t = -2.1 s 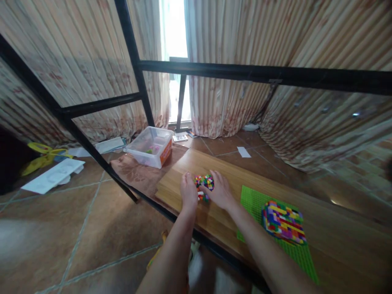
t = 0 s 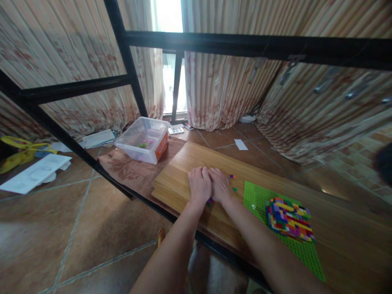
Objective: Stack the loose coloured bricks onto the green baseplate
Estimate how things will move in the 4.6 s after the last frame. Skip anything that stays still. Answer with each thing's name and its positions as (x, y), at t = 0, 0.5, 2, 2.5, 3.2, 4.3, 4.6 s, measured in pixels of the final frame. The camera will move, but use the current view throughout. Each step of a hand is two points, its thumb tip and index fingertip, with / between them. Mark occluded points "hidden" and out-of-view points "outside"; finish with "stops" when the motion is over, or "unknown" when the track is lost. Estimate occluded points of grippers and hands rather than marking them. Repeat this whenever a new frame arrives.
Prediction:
handful of small coloured bricks: hidden hidden (208, 177) (192, 176) (194, 179) (201, 184) (202, 184)
pile of loose coloured bricks: (210, 200) (208, 197) hidden (207, 190) stops
right hand: (206, 178)/(203, 179) (204, 174)/(207, 179) (211, 161)/(204, 165) (217, 177)/(220, 170) (213, 181)/(216, 187) stops

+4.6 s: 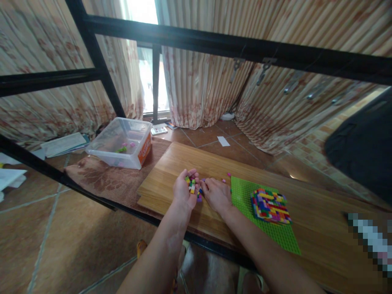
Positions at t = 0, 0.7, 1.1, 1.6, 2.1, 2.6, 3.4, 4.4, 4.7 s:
handful of small coloured bricks: (192, 185) (201, 185) (199, 183) (192, 183) (159, 179) (153, 177) (232, 191) (253, 195) (253, 196)
small pale brick: hidden hidden hidden hidden hidden hidden (299, 180) (284, 201) (284, 198)
left hand: (188, 172)/(194, 171) (195, 171)/(201, 171) (196, 171)/(199, 171) (194, 169)/(197, 167) (154, 169)/(155, 168) (146, 168)/(146, 165) (232, 175)/(233, 184) (254, 183)/(257, 189) (252, 184)/(258, 190)
right hand: (202, 182)/(205, 189) (223, 156)/(222, 172) (200, 162)/(201, 170) (189, 154)/(188, 166) (164, 145)/(162, 147) (151, 149)/(149, 151) (301, 183)/(300, 180) (284, 200)/(281, 201) (284, 200)/(284, 198)

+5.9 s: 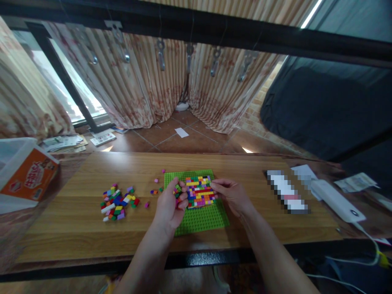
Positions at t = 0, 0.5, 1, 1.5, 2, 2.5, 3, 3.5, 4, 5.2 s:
handful of small coloured bricks: (178, 192) (179, 194) (180, 193) (172, 191) (176, 192) (174, 192) (170, 190) stops
small orange brick: hidden hidden hidden hidden (183, 197) (190, 194) (218, 178) (210, 183) (208, 185) hidden
left hand: (179, 180)/(182, 185) (179, 180)/(182, 186) (180, 180)/(182, 185) (171, 178)/(175, 181) (172, 177)/(176, 176) (169, 177)/(173, 177) stops
right hand: (211, 185)/(211, 184) (211, 182)/(211, 185) (209, 181)/(210, 184) (223, 172)/(220, 178) (183, 202)/(183, 199) (189, 197)/(187, 197) (219, 180)/(214, 176) (212, 186)/(206, 183) (210, 187)/(207, 187) (205, 185)/(208, 178)

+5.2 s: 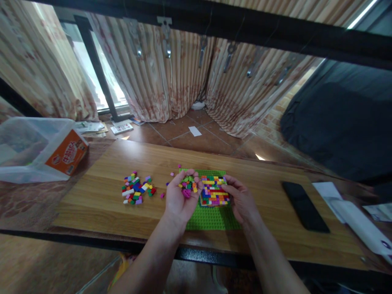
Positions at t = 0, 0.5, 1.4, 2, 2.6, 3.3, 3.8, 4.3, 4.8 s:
handful of small coloured bricks: (189, 187) (194, 184) (189, 187) (195, 190) (201, 193) (200, 194) (196, 189) stops
small yellow brick: hidden hidden (197, 195) (212, 184) (215, 182) (225, 179) (237, 179) (232, 179) (224, 183)
small white brick: hidden hidden (194, 192) (208, 182) (211, 183) (209, 181) (205, 178) stops
small white brick: hidden hidden (191, 190) (205, 181) (208, 182) (207, 181) (202, 178) stops
left hand: (186, 172)/(191, 172) (187, 169)/(196, 169) (185, 171)/(192, 173) (195, 176)/(198, 181) (210, 178)/(208, 187) (210, 180)/(206, 187) (206, 178)/(201, 183) stops
right hand: (221, 185)/(224, 178) (213, 190)/(212, 185) (198, 196)/(193, 195) (214, 188)/(208, 181) (215, 185)/(213, 183) (226, 181)/(223, 180) (238, 178)/(238, 181) (233, 181)/(233, 178) (226, 185)/(220, 185)

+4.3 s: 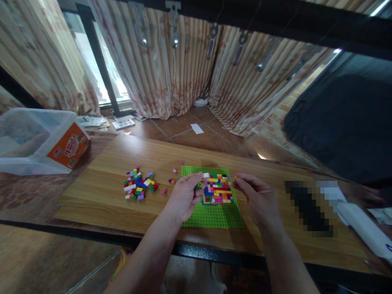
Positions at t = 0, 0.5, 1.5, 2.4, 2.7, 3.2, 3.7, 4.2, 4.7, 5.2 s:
handful of small coloured bricks: (198, 186) (199, 187) (198, 188) (201, 189) (205, 194) (205, 194) (200, 190) stops
small yellow brick: (235, 178) (227, 182) (225, 179) hidden hidden hidden hidden hidden hidden hidden
small white brick: (208, 175) (208, 176) (207, 176) (211, 177) (216, 182) (225, 178) (233, 176) (223, 184) (220, 183) (223, 179)
small white brick: (205, 175) (206, 176) (205, 176) (208, 177) (213, 182) (213, 183) (207, 178) stops
left hand: (208, 175)/(204, 180) (210, 176)/(205, 182) (210, 176)/(205, 182) (212, 177)/(208, 184) (217, 180)/(212, 186) (218, 181)/(213, 187) (211, 178)/(207, 183) stops
right hand: (237, 180)/(237, 177) (230, 184)/(223, 183) (225, 178)/(225, 175) (227, 180)/(222, 174) (216, 186)/(211, 182) (225, 182)/(223, 180) (235, 178)/(231, 175) (224, 185)/(222, 185) (222, 185)/(218, 184) (225, 178)/(224, 176)

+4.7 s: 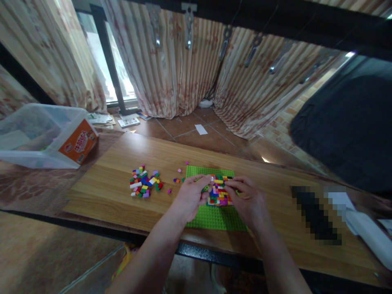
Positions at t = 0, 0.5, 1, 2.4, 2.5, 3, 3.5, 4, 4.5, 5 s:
small white brick: (213, 178) (212, 178) (212, 179) (230, 180) (231, 180) (236, 180) (226, 182) (221, 186) stops
left hand: (217, 177)/(211, 184) (217, 177)/(211, 184) (216, 178)/(212, 185) (217, 179)/(219, 183) (216, 179)/(219, 182) (214, 179)/(217, 182) (212, 178)/(215, 181) (210, 177)/(213, 179) stops
right hand: (227, 186)/(223, 185) (230, 180)/(229, 178) (228, 179)/(228, 177) (233, 184)/(229, 178) (233, 184)/(230, 179) (236, 183)/(234, 178) (229, 184)/(225, 184) (224, 186)/(219, 186) (223, 187)/(222, 184) (224, 189)/(221, 188)

